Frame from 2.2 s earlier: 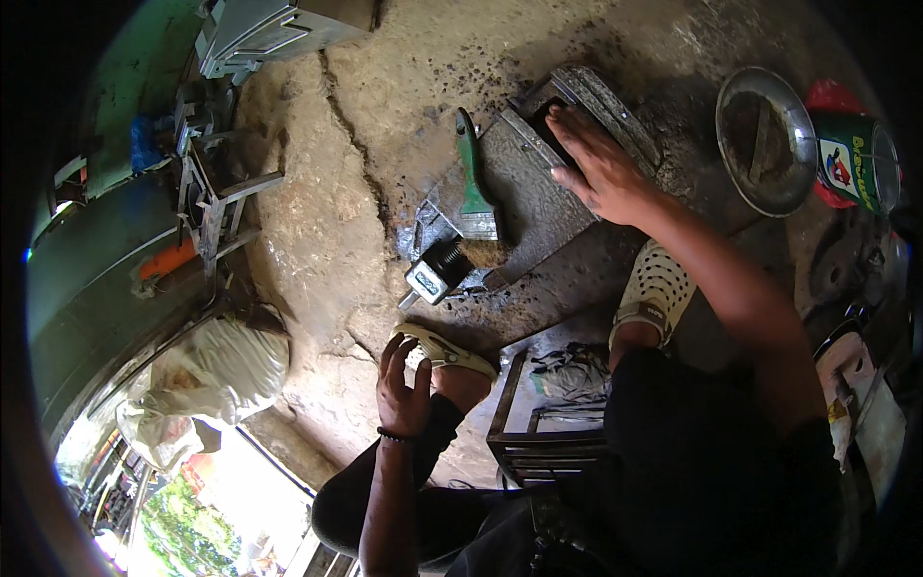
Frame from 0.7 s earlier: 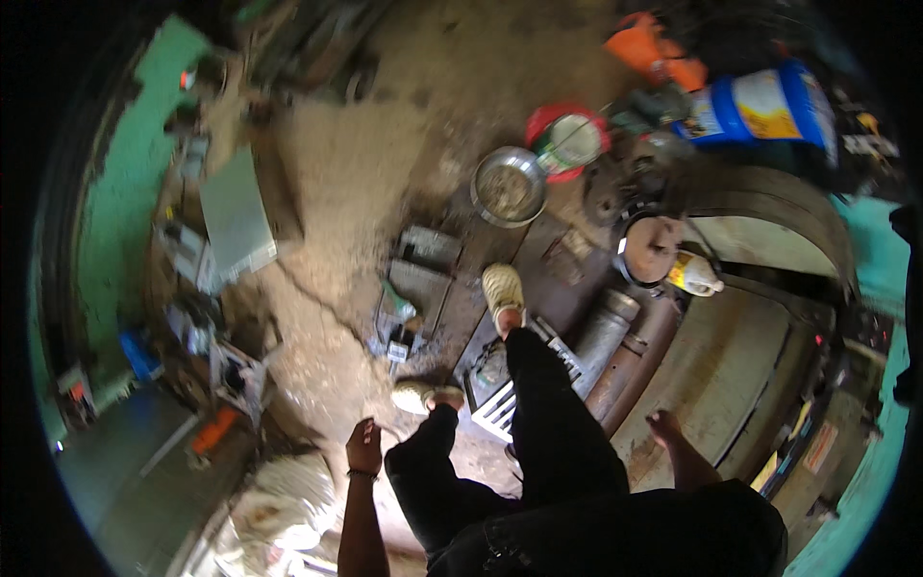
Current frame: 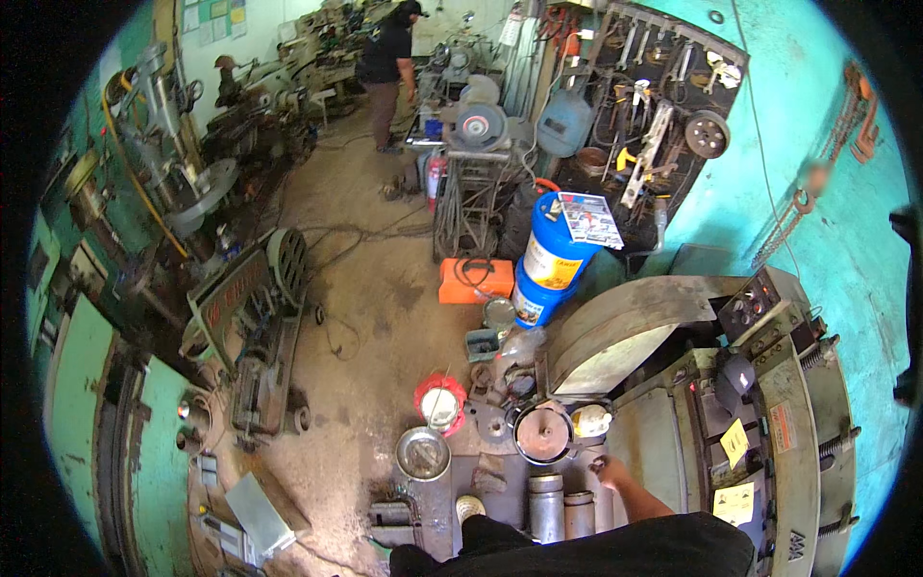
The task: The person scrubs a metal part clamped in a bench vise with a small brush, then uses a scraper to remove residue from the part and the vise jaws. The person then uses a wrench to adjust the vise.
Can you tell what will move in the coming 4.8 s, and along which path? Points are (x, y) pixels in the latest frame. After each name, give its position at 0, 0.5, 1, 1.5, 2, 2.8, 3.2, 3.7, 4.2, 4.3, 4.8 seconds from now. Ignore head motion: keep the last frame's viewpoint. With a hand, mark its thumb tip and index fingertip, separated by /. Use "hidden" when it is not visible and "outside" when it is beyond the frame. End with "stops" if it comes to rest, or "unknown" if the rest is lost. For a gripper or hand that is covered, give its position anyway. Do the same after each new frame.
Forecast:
left hand: outside/(332, 576) (329, 501)/(320, 493) (321, 467)/(315, 461) (326, 419)/(318, 411) (202, 197)/(209, 158) (422, 428)/(420, 418) (469, 349)/(465, 337) (569, 116)/(567, 111) (641, 153)/(632, 152) (649, 146)/(640, 142) (657, 127)/(649, 125)
right hand: (587, 470)/(593, 465) (592, 497)/(604, 494) (590, 509)/(602, 509) (587, 530)/(598, 530) (595, 507)/(606, 507) (579, 522)/(590, 523) (588, 481)/(598, 482) (636, 317)/(642, 312) (636, 304)/(649, 295) stops

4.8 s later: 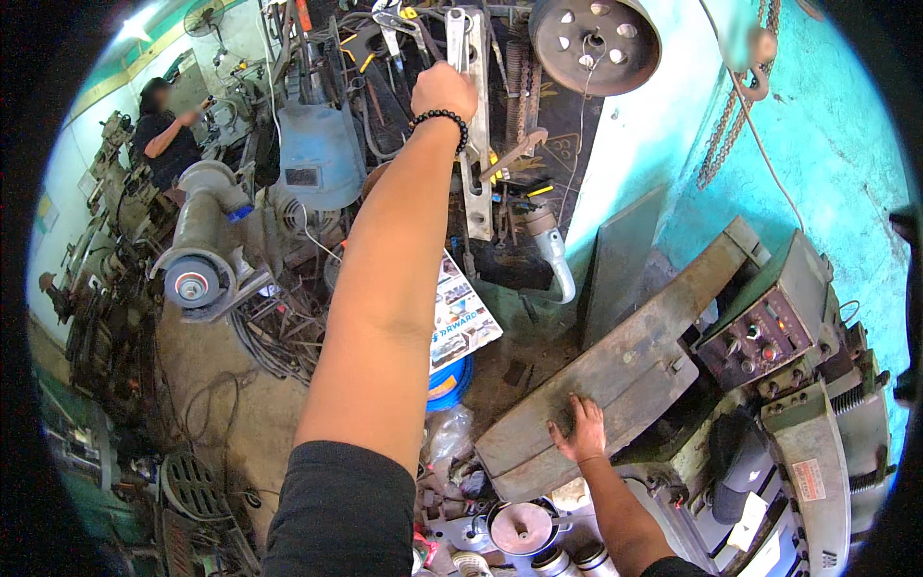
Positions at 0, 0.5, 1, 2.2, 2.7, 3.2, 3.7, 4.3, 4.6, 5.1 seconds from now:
silver adjustable wrench: (431, 48) (377, 430) hidden outside outside outside outside outside outside outside
left hand: (467, 74)/(448, 78) (410, 424)/(405, 414) outside outside unknown
right hand: (552, 425)/(574, 393) (564, 412)/(583, 383) (458, 501)/(453, 484) outside outside outside outside outside outside outside

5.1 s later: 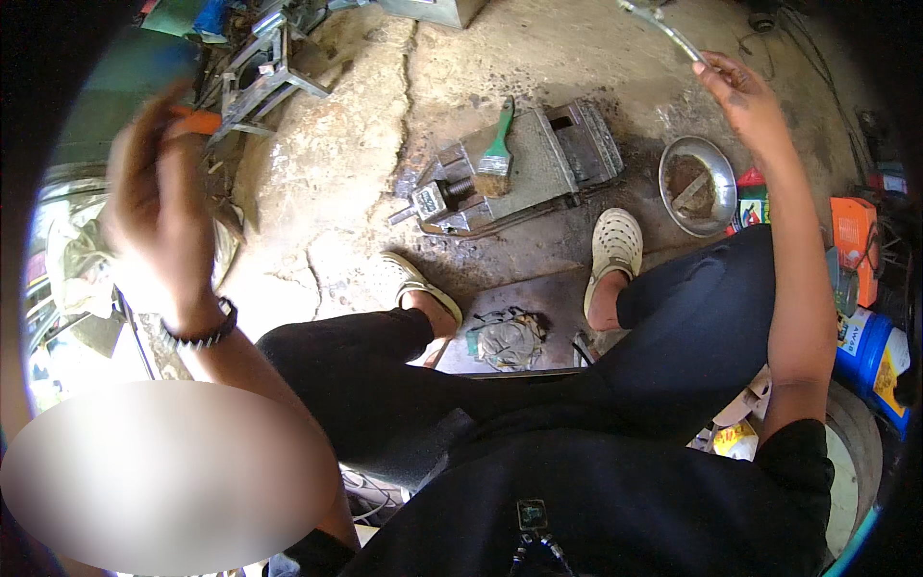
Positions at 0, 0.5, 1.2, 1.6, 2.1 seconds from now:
silver adjustable wrench: (668, 30) (610, 143) (523, 47) (545, 127) (413, 231)
left hand: (178, 133)/(170, 94) (383, 141)/(378, 108) (372, 191)/(358, 172) (417, 228)/(406, 207) (259, 208)/(248, 174)
right hand: (694, 69)/(701, 60) (652, 159)/(645, 132) (589, 105)/(568, 96) (545, 128)/(533, 152) (411, 256)/(417, 258)

